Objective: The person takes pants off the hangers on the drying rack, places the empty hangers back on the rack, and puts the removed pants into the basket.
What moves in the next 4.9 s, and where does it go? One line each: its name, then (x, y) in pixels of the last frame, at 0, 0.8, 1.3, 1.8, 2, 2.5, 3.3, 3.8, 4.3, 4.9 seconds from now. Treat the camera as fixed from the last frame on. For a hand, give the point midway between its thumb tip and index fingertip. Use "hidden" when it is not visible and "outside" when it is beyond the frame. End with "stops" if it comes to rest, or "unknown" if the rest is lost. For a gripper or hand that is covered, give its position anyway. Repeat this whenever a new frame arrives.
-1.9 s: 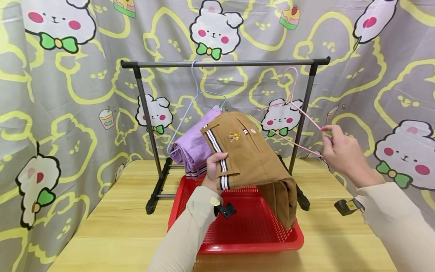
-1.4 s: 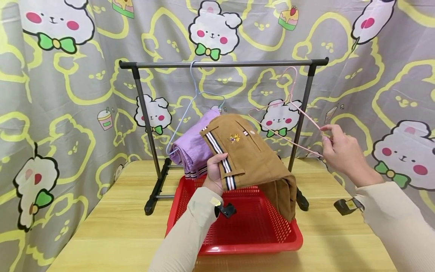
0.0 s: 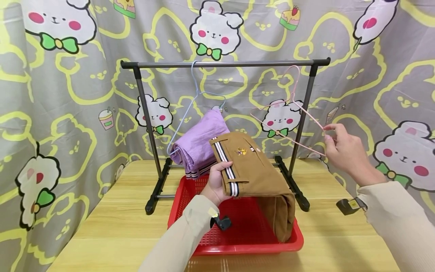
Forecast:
brown pants: (255, 172) (257, 182) (255, 185) (250, 189) (246, 190) (242, 197) (238, 199) (235, 201) (231, 203) (229, 204)
left hand: (238, 163) (244, 170) (242, 174) (235, 178) (233, 175) (230, 175) (219, 180) (212, 184) (198, 188) (192, 191)

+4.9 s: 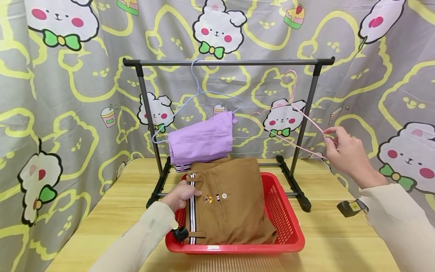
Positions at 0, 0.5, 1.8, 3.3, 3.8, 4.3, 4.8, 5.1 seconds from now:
brown pants: (230, 203) (231, 203) (244, 213) (242, 210) stops
pink hanger: (291, 120) (291, 120) (291, 119) (287, 114) (287, 108) (286, 104) (288, 103) (285, 106)
left hand: (193, 190) (196, 188) (241, 201) (238, 214) stops
right hand: (330, 136) (330, 136) (329, 135) (326, 129) (327, 125) (327, 122) (324, 119) (321, 121)

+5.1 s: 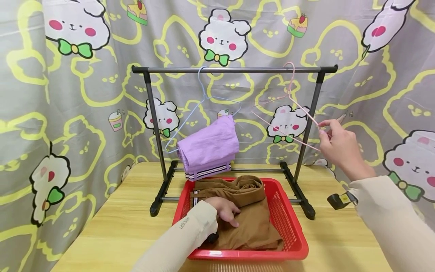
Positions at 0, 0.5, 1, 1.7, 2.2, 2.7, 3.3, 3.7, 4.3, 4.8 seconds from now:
left hand: (240, 221) (240, 222) (240, 221) (239, 208) (225, 174) (185, 132) (177, 132) (181, 137) (183, 134) (177, 130)
right hand: (324, 127) (322, 131) (323, 136) (328, 146) (327, 166) (309, 193) (292, 204) stops

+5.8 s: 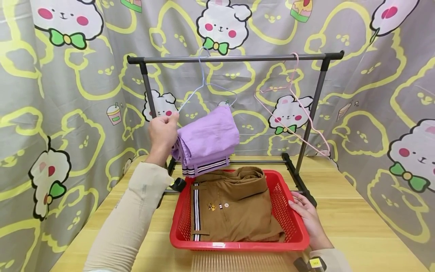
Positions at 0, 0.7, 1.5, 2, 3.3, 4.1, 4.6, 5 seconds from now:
right hand: (292, 198) (292, 198) (293, 199) (293, 199) (307, 179) (261, 167) (232, 176) (222, 175)

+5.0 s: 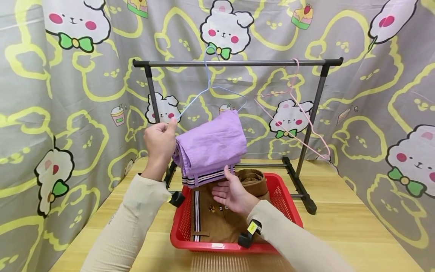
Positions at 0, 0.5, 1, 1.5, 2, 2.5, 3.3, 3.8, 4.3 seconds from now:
purple pants: (210, 147) (212, 147) (215, 147) (215, 146) (216, 147) (216, 148) (218, 145) stops
light blue hanger: (209, 97) (211, 96) (214, 95) (215, 95) (214, 98) (218, 99) (214, 101) (216, 102) (224, 105)
left hand: (174, 126) (175, 126) (177, 125) (179, 124) (180, 126) (182, 127) (180, 128) (181, 129) (185, 132)
right hand: (223, 177) (222, 167) (224, 165) (228, 160) (227, 152) (221, 151) (225, 147) (228, 140) (233, 137)

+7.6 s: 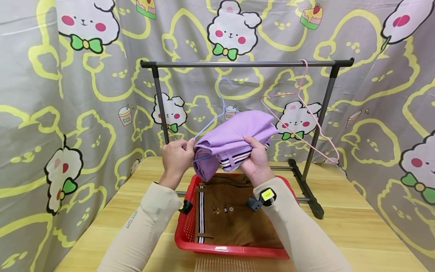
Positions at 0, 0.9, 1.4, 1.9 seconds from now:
right hand: (244, 134) (251, 128) stops

